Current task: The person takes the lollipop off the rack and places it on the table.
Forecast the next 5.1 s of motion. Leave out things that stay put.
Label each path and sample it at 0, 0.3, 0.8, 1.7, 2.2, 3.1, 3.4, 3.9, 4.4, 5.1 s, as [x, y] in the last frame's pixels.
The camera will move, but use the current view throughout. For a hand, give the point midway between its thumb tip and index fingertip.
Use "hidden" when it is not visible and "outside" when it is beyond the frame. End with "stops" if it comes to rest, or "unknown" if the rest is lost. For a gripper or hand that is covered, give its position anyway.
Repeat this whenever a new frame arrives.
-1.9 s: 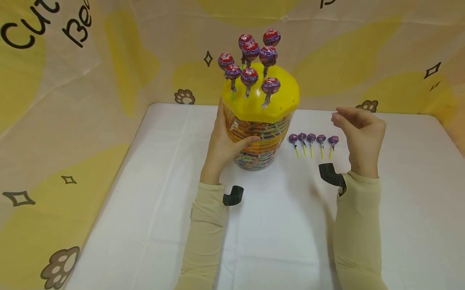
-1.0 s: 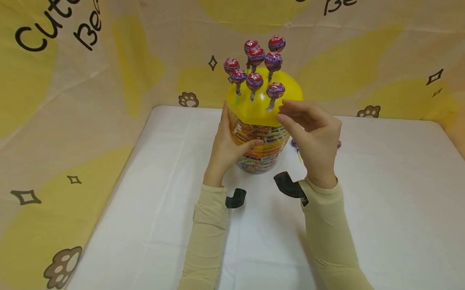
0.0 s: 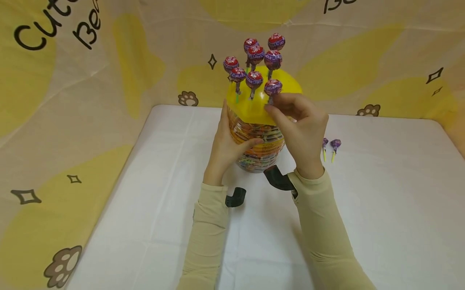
purple lollipop with yellow stick: [272, 89] [275, 88] [287, 82] [329, 94] [346, 104] [358, 123] [356, 135] [349, 144] [346, 145] [345, 146]
right hand: [268, 103] [269, 101] [276, 96] [312, 105] [332, 115] [351, 131] [350, 143] [345, 151] stops

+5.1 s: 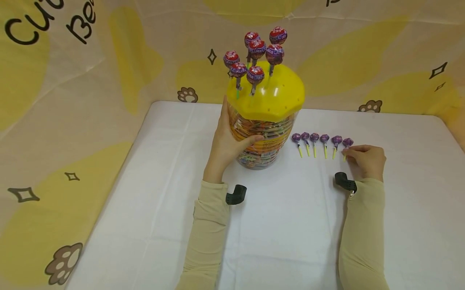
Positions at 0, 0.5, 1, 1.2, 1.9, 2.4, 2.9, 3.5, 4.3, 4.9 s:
purple lollipop with yellow stick: [274, 56] [274, 56] [274, 56] [274, 56] [274, 56] [274, 56] [274, 57] [278, 54] [320, 59] [354, 85]
right hand: [344, 149] [352, 140] [353, 121] [352, 113] [302, 85] [276, 69] [270, 69] [272, 66] [307, 72] [340, 96]

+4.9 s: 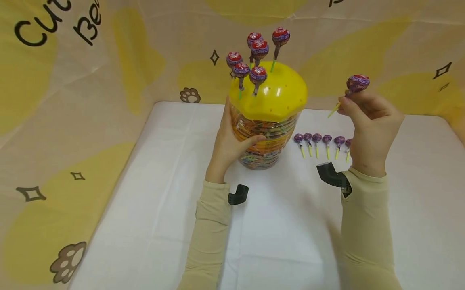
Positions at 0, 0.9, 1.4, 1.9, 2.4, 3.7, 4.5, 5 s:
purple lollipop with yellow stick: [357, 85] [378, 116] [371, 132] [364, 143] [361, 144] [363, 148] stops
right hand: [342, 96] [368, 123] [365, 138] [359, 149] [359, 151] [362, 141] [338, 101] [305, 67]

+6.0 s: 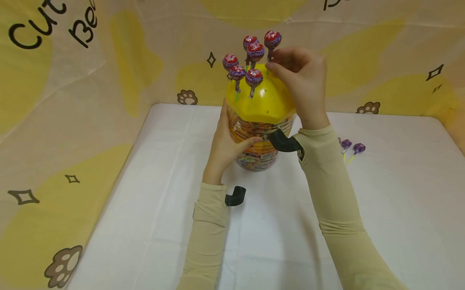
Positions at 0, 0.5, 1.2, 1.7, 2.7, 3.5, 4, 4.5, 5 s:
purple lollipop with green stick: [272, 42] [272, 42] [283, 35] [297, 34] [327, 96] [312, 143] [308, 159] stops
right hand: [267, 60] [267, 59] [272, 52] [282, 51] [315, 110] [310, 155] [309, 168] stops

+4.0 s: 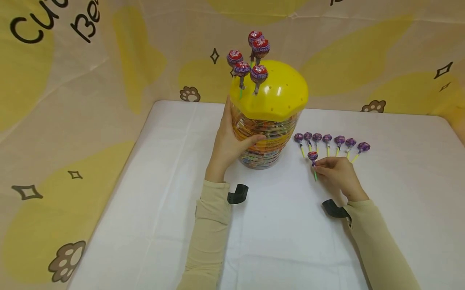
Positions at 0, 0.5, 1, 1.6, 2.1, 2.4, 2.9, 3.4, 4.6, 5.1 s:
purple lollipop with yellow stick: [259, 77] [259, 77] [259, 77] [259, 77] [259, 77] [259, 77] [259, 77] [259, 77] [262, 75] [278, 69]
right hand: [312, 167] [311, 169] [312, 169] [314, 159] [308, 137] [298, 124] [276, 104] [258, 89] [253, 86] [264, 79]

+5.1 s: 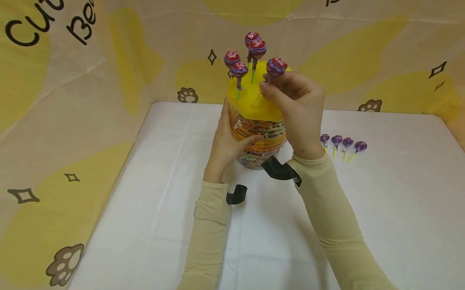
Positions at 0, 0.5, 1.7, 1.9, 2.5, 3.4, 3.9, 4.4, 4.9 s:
purple lollipop with yellow stick: [275, 69] [296, 83] [327, 130] [326, 133] [328, 146] [322, 156] stops
right hand: [261, 80] [279, 94] [316, 140] [318, 143] [324, 154] [321, 163] [323, 162] [326, 154] [326, 143]

